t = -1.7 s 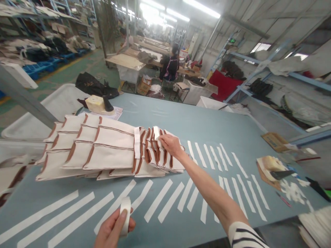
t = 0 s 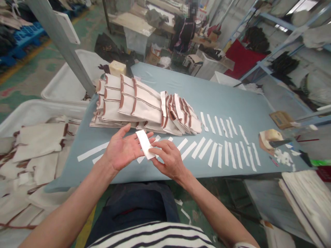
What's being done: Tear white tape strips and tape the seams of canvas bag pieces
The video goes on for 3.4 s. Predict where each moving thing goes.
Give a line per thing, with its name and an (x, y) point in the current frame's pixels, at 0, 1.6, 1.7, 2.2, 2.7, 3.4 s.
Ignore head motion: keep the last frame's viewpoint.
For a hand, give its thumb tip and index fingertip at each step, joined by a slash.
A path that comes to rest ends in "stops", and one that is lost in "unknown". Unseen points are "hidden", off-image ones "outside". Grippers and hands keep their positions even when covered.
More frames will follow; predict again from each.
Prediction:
white tape roll: (145, 145) hidden hidden hidden hidden (178, 141)
white tape strip: hidden (196, 78) (195, 77) (188, 88) (187, 103) (187, 102)
right hand: (152, 155)/(147, 152) (212, 59)/(207, 65) (211, 60)/(206, 65) (193, 85)/(190, 87) (186, 113)/(186, 113) (193, 148)/(193, 137)

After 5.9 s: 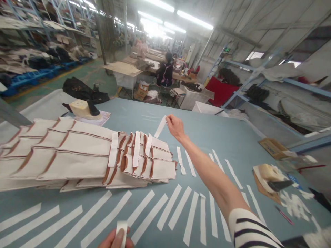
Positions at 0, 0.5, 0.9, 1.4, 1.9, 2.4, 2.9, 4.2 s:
white tape roll: (125, 243) (121, 230) (118, 239) outside outside outside outside outside
white tape strip: (160, 127) (159, 146) (155, 159) (159, 163) stops
right hand: (167, 118)/(166, 120) (160, 152)/(158, 154) (156, 168)/(154, 168) (156, 180)/(156, 177) (127, 247)/(126, 235) outside outside outside

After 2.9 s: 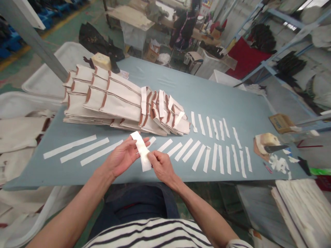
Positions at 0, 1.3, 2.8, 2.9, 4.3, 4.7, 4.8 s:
white tape roll: (141, 149) (154, 151) (160, 155) (158, 151) hidden hidden hidden
white tape strip: hidden hidden (174, 154) (176, 148) (193, 98) (191, 99) (186, 104)
left hand: (139, 141)/(141, 135) (151, 147)/(155, 142) (167, 151)/(164, 147) (167, 151)/(163, 147) unknown
right hand: (147, 153)/(151, 165) (160, 151)/(159, 164) (176, 151)/(174, 164) (179, 149)/(176, 161) (200, 86)/(197, 89) (195, 96)/(192, 97) (192, 104)/(190, 105)

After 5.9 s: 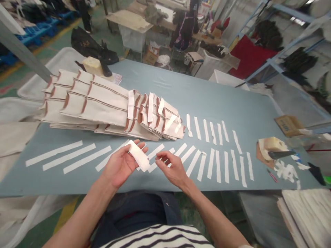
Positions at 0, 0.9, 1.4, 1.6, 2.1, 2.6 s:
white tape roll: (139, 156) (128, 160) (130, 161) (131, 162) (132, 162) (138, 164)
left hand: (132, 146)/(139, 141) (124, 153)/(129, 148) (126, 153)/(132, 148) (128, 152)/(133, 148) (129, 154)/(135, 150) (140, 164)/(141, 162)
right hand: (157, 160)/(157, 157) (138, 164)/(139, 163) (141, 161)/(143, 164) (137, 165)/(139, 163) (134, 165)/(140, 170) (138, 164)/(144, 174)

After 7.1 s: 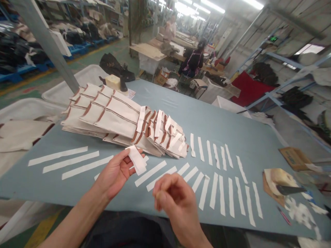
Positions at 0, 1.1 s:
white tape roll: (137, 160) (135, 170)
left hand: (130, 152)/(137, 149) (134, 160)/(136, 166)
right hand: (152, 181)/(159, 189) (142, 166)/(143, 180)

